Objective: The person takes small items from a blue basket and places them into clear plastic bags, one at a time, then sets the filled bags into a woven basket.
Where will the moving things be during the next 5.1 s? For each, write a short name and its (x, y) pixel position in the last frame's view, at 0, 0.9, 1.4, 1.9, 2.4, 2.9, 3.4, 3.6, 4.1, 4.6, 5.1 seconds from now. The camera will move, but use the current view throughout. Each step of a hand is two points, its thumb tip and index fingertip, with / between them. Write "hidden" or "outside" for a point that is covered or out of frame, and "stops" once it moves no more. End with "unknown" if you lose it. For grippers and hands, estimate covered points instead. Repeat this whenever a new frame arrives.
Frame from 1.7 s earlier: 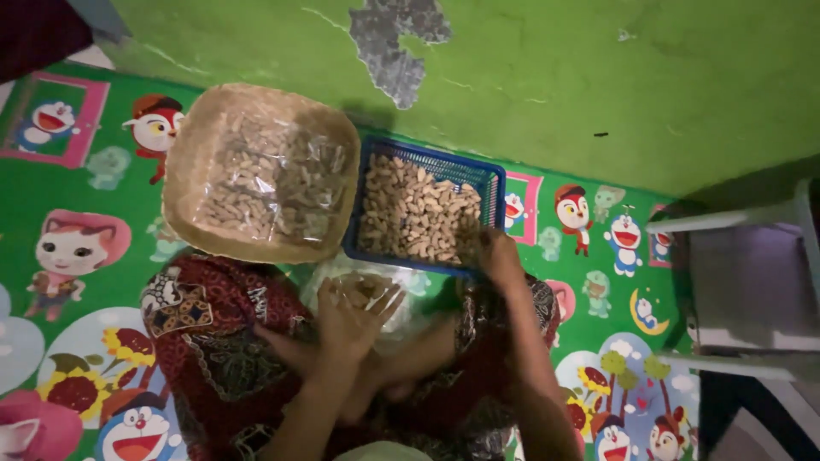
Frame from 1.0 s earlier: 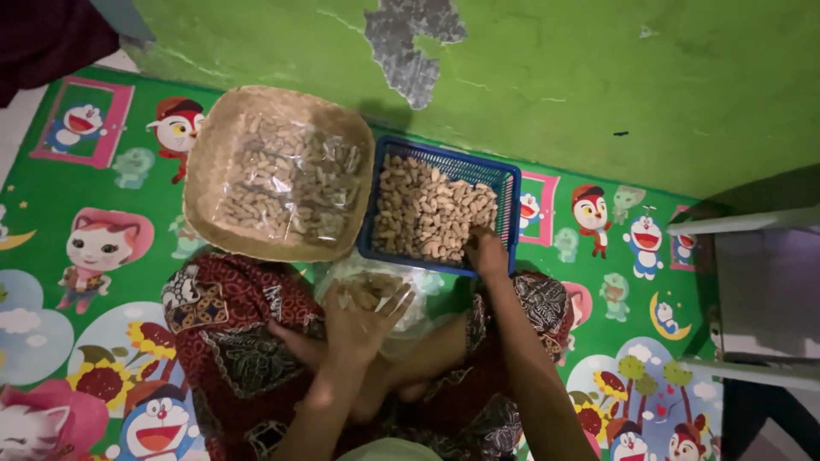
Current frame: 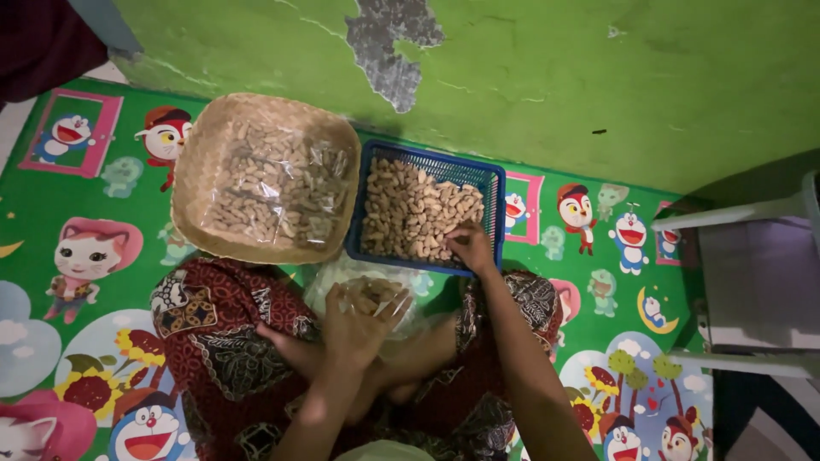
left hand: (335, 277)/(349, 298) (341, 279)/(364, 292) (330, 279)/(340, 300) (338, 278)/(359, 285) (338, 287)/(358, 285) (352, 283)/(375, 284) (331, 276)/(346, 291) (330, 274)/(343, 290) (336, 273)/(349, 281) (327, 276)/(346, 285) (335, 277)/(361, 275)
right hand: (444, 242)/(447, 235) (488, 227)/(494, 219) (449, 240)/(451, 228) (447, 238)/(454, 231) (453, 251)/(446, 247) (414, 318)/(410, 277) (492, 229)/(490, 227) (477, 225)/(475, 225) (472, 231)/(475, 228) (466, 237)/(463, 225) (457, 220)/(456, 192)

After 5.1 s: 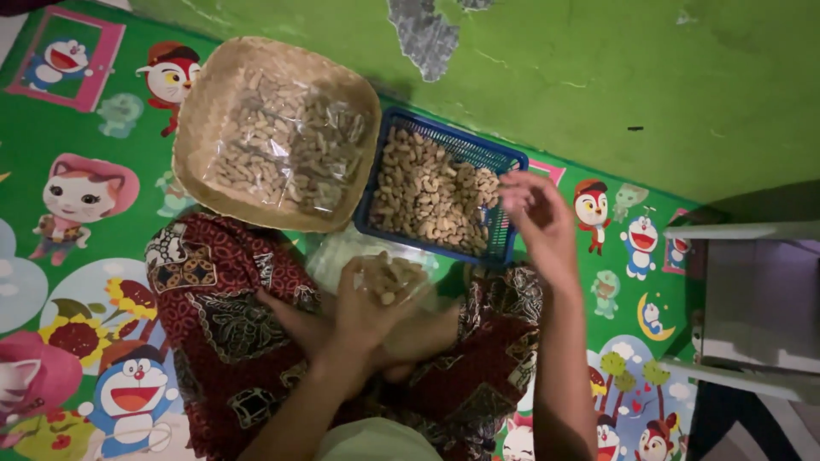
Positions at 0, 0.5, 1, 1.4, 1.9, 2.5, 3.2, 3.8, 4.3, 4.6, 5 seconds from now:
clear plastic bag of peanuts: (391, 280) (363, 251) (354, 241) (371, 255) (384, 276) (388, 281) (392, 275) (401, 279) (400, 279) (385, 273) (375, 263)
left hand: (358, 251)/(383, 252) (324, 228)/(341, 241) (310, 221)/(339, 224) (336, 224)/(353, 244) (351, 247)/(373, 257) (353, 254)/(368, 267) (355, 252)/(382, 252) (366, 253)/(388, 255) (367, 248)/(393, 248) (350, 244)/(375, 246) (336, 250)/(356, 249)
right hand: (496, 209)/(499, 179) (387, 228)/(383, 220) (393, 232)/(394, 224) (419, 219)/(424, 211) (512, 204)/(510, 195) (474, 246)/(476, 232) (463, 240)/(468, 227) (485, 266)/(483, 252) (517, 215)/(521, 205) (495, 185)/(500, 181) (477, 181)/(489, 170)

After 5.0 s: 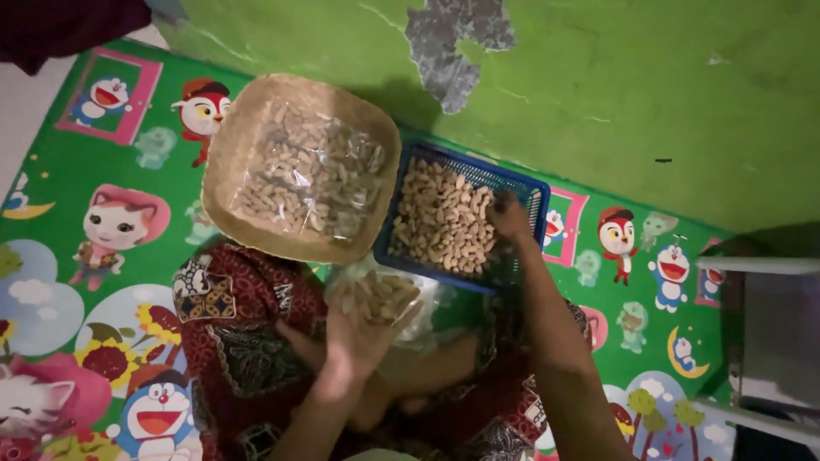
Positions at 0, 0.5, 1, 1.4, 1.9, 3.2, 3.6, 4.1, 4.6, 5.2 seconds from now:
clear plastic bag of peanuts: (382, 297) (399, 304) (402, 306) (408, 306) (395, 307) (388, 309) (402, 312) (379, 299) (382, 301) (392, 308)
left hand: (343, 284)/(364, 283) (367, 288)/(374, 308) (368, 280)/(395, 275) (373, 287)/(397, 281) (360, 291)/(384, 280) (351, 290)/(369, 292) (364, 290)/(389, 284) (343, 277)/(369, 274) (350, 276)/(368, 284) (356, 279)/(381, 281)
right hand: (488, 209)/(500, 197) (490, 213)/(494, 210) (506, 244)/(507, 228) (479, 262)/(471, 249) (414, 176)/(413, 166) (448, 329)/(438, 306) (454, 298)/(450, 275) (414, 184)/(413, 182) (415, 196)/(414, 187) (456, 228)/(452, 222)

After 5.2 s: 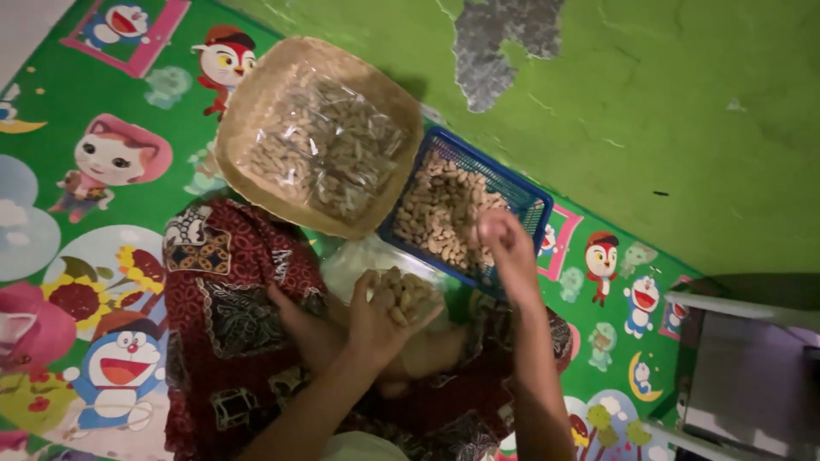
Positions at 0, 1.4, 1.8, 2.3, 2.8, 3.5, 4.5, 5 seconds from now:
clear plastic bag of peanuts: (405, 297) (416, 283) (411, 284) (413, 288) (391, 287) (378, 278) (413, 294) (435, 318)
left hand: (373, 263)/(396, 269) (385, 257)/(392, 279) (381, 256)/(392, 282) (384, 258)/(389, 283) (355, 253)/(367, 288) (346, 254)/(368, 253) (378, 265)/(399, 264) (362, 295)/(414, 279)
right hand: (477, 227)/(474, 221) (407, 188)/(412, 184) (411, 174)/(417, 158) (432, 333)/(428, 308) (426, 246)/(420, 238) (408, 237)/(411, 229) (429, 354)/(439, 321) (476, 339)/(473, 334)

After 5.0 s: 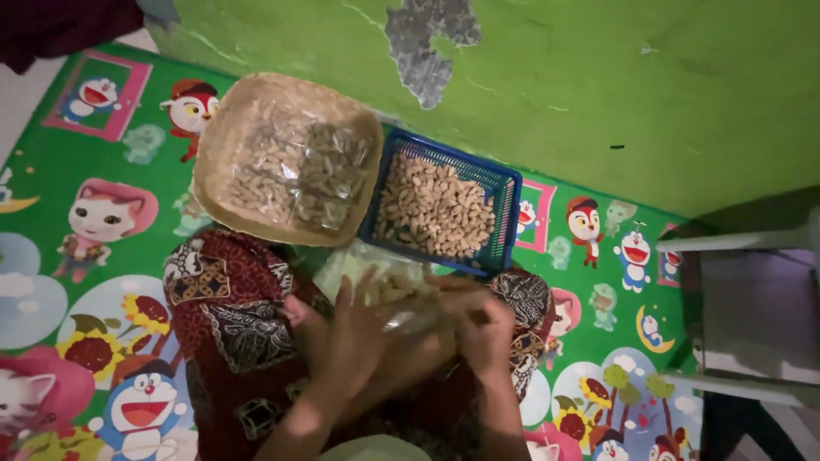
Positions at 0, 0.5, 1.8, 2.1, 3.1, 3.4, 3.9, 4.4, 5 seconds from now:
clear plastic bag of peanuts: (404, 297) (432, 298) (415, 298) (412, 296) (404, 293) (410, 292) (420, 299) (422, 307) (316, 282)
left hand: (332, 287)/(382, 267) (406, 305)/(412, 281) (377, 276)/(375, 280) (360, 276)/(351, 280) (375, 308)/(370, 265) (378, 314)/(374, 275) (344, 293)/(373, 274) (397, 300)/(397, 284) (252, 252)/(304, 224)
right hand: (444, 310)/(439, 304) (444, 348)/(453, 297) (474, 298)/(464, 265) (464, 302)/(448, 286) (450, 296)/(452, 316) (451, 295)/(452, 305) (461, 294)/(454, 287) (434, 308)/(437, 291) (349, 314)/(327, 270)

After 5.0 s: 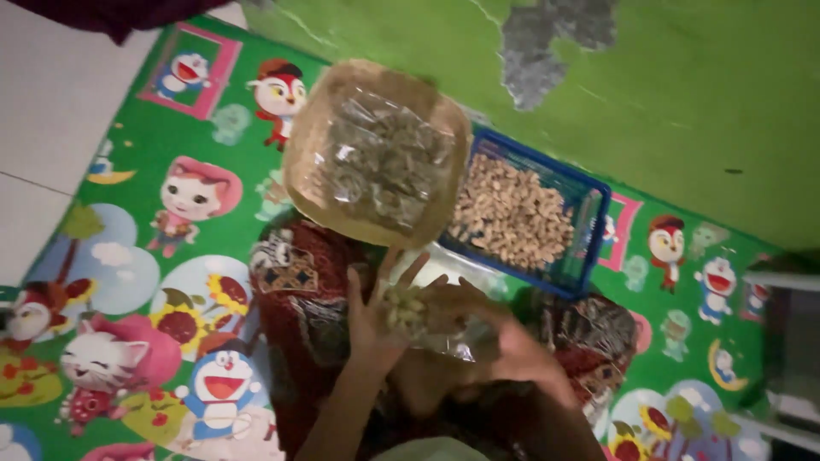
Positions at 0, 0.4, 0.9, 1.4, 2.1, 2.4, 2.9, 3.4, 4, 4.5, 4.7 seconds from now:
clear plastic bag of peanuts: (418, 315) (382, 245) (391, 189) (395, 198) (406, 211) stops
empty clear plastic bag: hidden hidden hidden hidden hidden (455, 280) (485, 291) (604, 273) (561, 279) (504, 293) (516, 317)
left hand: (350, 273)/(400, 245) (374, 252)/(371, 198) (384, 212)/(380, 174) (387, 209)/(396, 191) (438, 308)/(446, 277) (450, 319)/(462, 301) (451, 324)/(434, 292) (446, 305)/(438, 298) (515, 322)/(517, 310) (497, 315)/(499, 301) (510, 324)/(507, 307)
right hand: (461, 362)/(436, 308) (419, 245)/(418, 228) (400, 209)/(408, 190) (393, 224)/(395, 213) (448, 314)/(447, 294) (448, 302)/(451, 306) (507, 287)/(501, 287) (632, 293)/(630, 289) (585, 309)/(579, 297) (534, 363)/(533, 351) (530, 360)/(523, 341)

